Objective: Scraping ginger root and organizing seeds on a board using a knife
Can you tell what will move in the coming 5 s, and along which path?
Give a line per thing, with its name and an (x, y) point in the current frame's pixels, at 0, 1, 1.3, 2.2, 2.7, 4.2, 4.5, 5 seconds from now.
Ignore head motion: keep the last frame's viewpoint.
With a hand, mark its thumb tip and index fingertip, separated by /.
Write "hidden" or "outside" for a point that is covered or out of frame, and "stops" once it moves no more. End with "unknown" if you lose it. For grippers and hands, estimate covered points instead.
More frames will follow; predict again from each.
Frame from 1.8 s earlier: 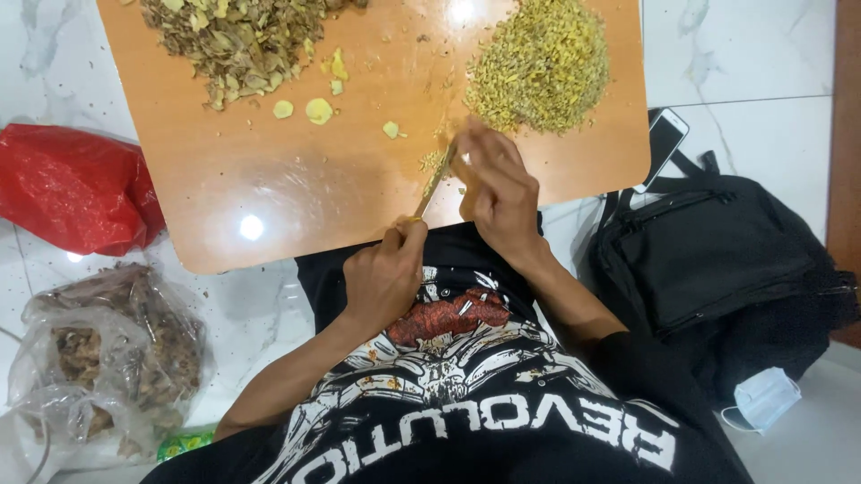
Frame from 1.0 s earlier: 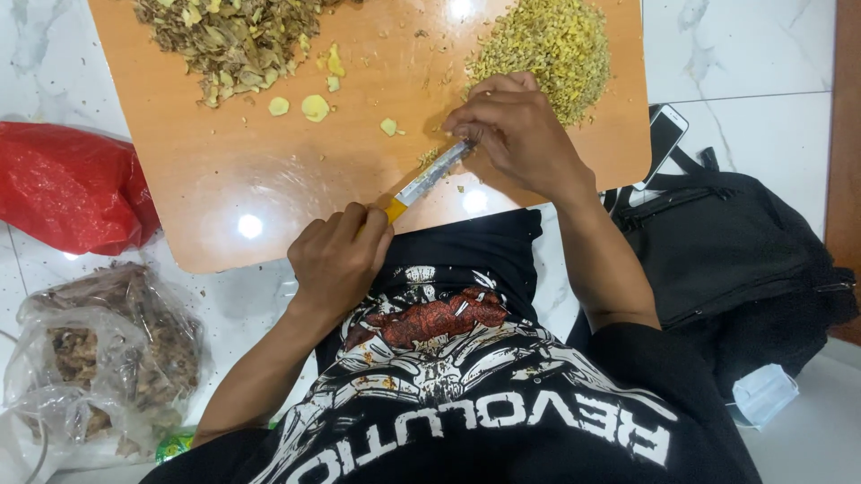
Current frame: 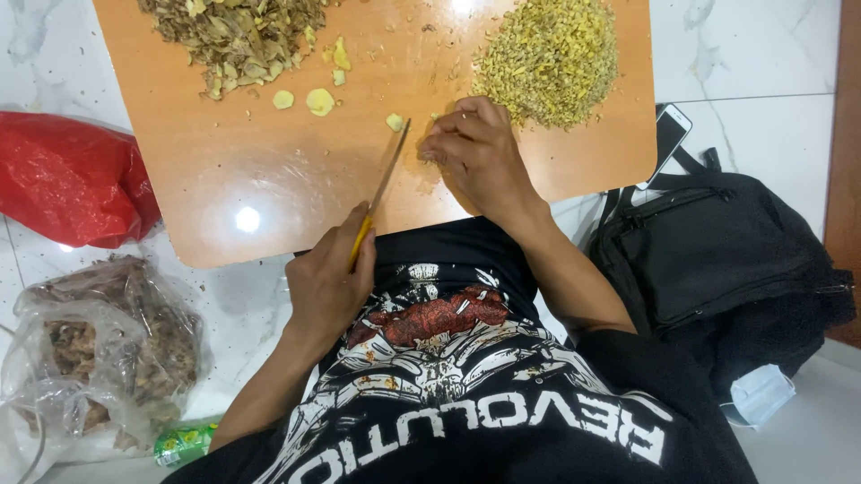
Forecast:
knife with yellow handle: (377, 196) (406, 185) (410, 184) (413, 182) (415, 183) (390, 187) (389, 195) (397, 186)
small ginger slice: (394, 121) (394, 121) (394, 121) (394, 121) (394, 121) (410, 151) stops
left hand: (368, 228)/(368, 206) (391, 228)/(400, 194) (394, 229)/(406, 194) (400, 228)/(410, 192) (401, 227)/(412, 192) (369, 230)/(386, 194) (371, 238)/(388, 202) (377, 230)/(396, 196)
right hand: (418, 153)/(422, 152) (437, 159)/(439, 153) (441, 157)/(440, 151) (443, 160)/(445, 158) (447, 161)/(448, 156) (412, 152)/(406, 157) (421, 161)/(412, 160) (418, 164)/(411, 156)

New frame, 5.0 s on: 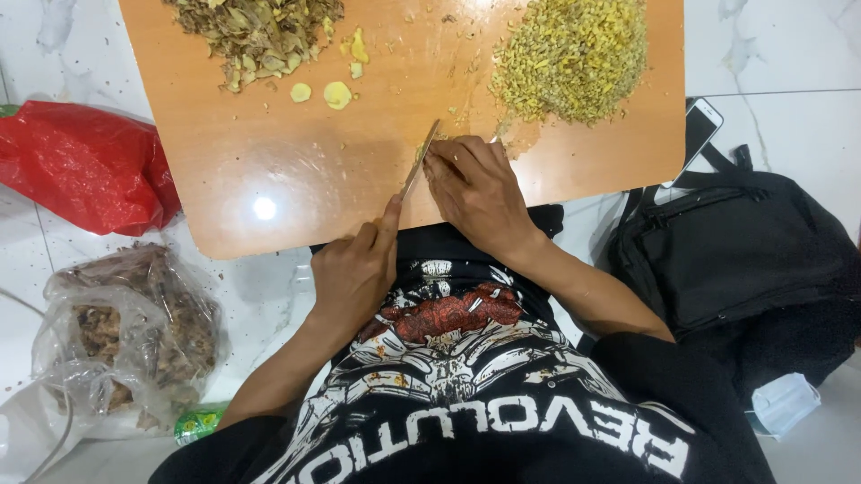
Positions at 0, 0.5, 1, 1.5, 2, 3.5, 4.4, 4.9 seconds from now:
knife with yellow handle: (405, 186) (406, 187) (405, 189) (412, 181) (410, 190) (376, 187) (405, 183) (413, 165)
left hand: (384, 229)/(404, 195) (383, 229)/(405, 196) (383, 229)/(402, 199) (391, 222)/(408, 192) (385, 232)/(407, 199) (366, 226)/(373, 194) (385, 227)/(401, 193) (390, 208)/(406, 174)

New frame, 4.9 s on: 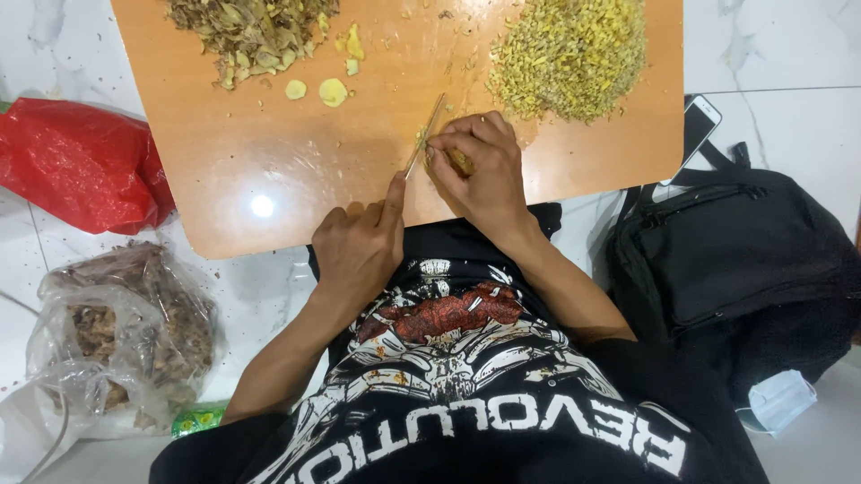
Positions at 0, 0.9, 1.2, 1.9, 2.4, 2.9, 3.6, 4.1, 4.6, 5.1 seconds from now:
knife with yellow handle: (410, 163) (416, 169) (397, 152) (385, 146) (283, 169) (291, 157) (394, 172) (401, 167) (403, 182) (406, 180)
small ginger slice: (425, 142) (431, 145) (450, 145) hidden hidden hidden hidden hidden hidden hidden
large round ginger slice: (332, 91) (332, 91) (332, 91) (332, 91) hidden hidden (424, 138) stops
left hand: (387, 207)/(403, 172) (395, 214)/(411, 180) (389, 198)/(393, 163) (383, 192)/(382, 158) (303, 205)/(297, 194) (305, 193)/(293, 177) (374, 205)/(381, 174) (386, 195)/(389, 168) (380, 213)/(398, 183) (380, 207)/(397, 179)
right hand: (432, 149)/(433, 149) (438, 148)/(438, 148) (470, 124)/(461, 118) (442, 137)/(465, 90) (349, 125)/(326, 98) (326, 98)/(307, 75) (435, 150)/(431, 142) (434, 150)/(429, 147) (436, 156)/(431, 149) (436, 160)/(436, 146)

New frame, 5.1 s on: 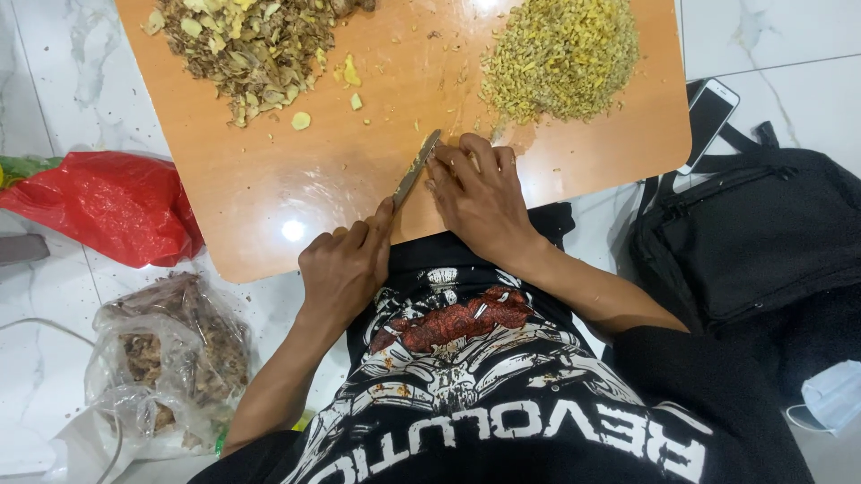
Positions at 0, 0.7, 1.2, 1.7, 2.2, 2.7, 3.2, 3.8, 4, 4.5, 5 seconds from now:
knife with yellow handle: (401, 195) (399, 198) (402, 193) (405, 192) (411, 177) (402, 197) (409, 191) (406, 198) (411, 187) (421, 179) (419, 182)
left hand: (378, 223)/(393, 195) (376, 227)/(391, 202) (378, 219)/(396, 196) (382, 218)/(395, 197) (386, 205)/(402, 184) (380, 226)/(394, 205) (390, 219)/(399, 201) (385, 226)/(397, 207) (393, 214)/(400, 198) (400, 210)/(408, 192) (400, 212)/(405, 195)
right hand: (428, 173)/(427, 160) (427, 172)/(426, 159) (426, 177)/(427, 160) (427, 180)/(429, 163) (424, 182)/(426, 165) (425, 183)/(427, 166) (425, 188)/(429, 164) stops

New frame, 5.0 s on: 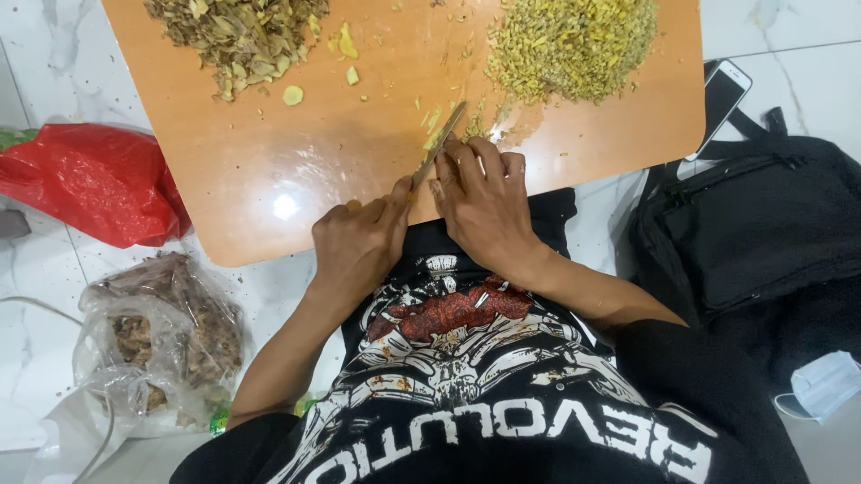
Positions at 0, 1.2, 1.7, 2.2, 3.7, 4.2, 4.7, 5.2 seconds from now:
knife with yellow handle: (422, 167) (423, 175) (430, 160) (419, 164) (401, 171) (405, 166) (412, 166) (419, 162)
right hand: (432, 175)/(436, 153) (434, 176)/(437, 152) (454, 167)/(449, 140) (480, 129)/(482, 69) (429, 138)/(426, 138) (440, 153)/(432, 151) (444, 146)/(445, 140) (446, 138)/(445, 134)

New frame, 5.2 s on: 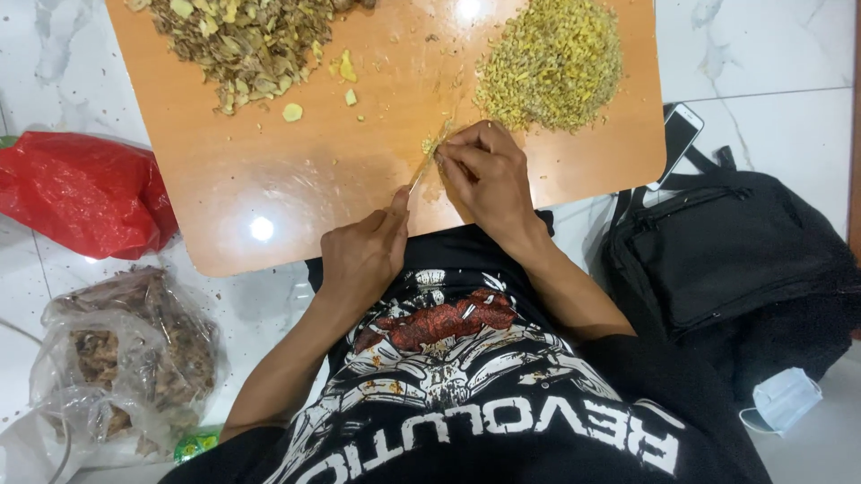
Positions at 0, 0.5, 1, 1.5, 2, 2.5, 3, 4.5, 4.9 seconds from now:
knife with yellow handle: (416, 177) (415, 175) (417, 176) (419, 181) (425, 180) (427, 183) (423, 178) (503, 146) (534, 75)
large round ginger slice: (435, 148) (435, 149) (434, 147) (435, 148) (438, 146) (440, 144) (463, 159) hidden hidden
left hand: (399, 216)/(413, 188) (403, 209)/(414, 181) (407, 210)/(414, 187) (406, 212)/(416, 185) (414, 213)/(423, 187) (416, 213)/(426, 186) (404, 204)/(412, 189) (504, 177)/(506, 155) (515, 99)/(515, 106)
right hand: (441, 157)/(440, 153) (438, 155)/(440, 152) (442, 156)/(444, 149) (447, 156)/(446, 154) (455, 154)/(454, 152) (457, 155)/(457, 153) (482, 180)/(495, 128) (528, 112)/(521, 84) (592, 61)/(586, 35)

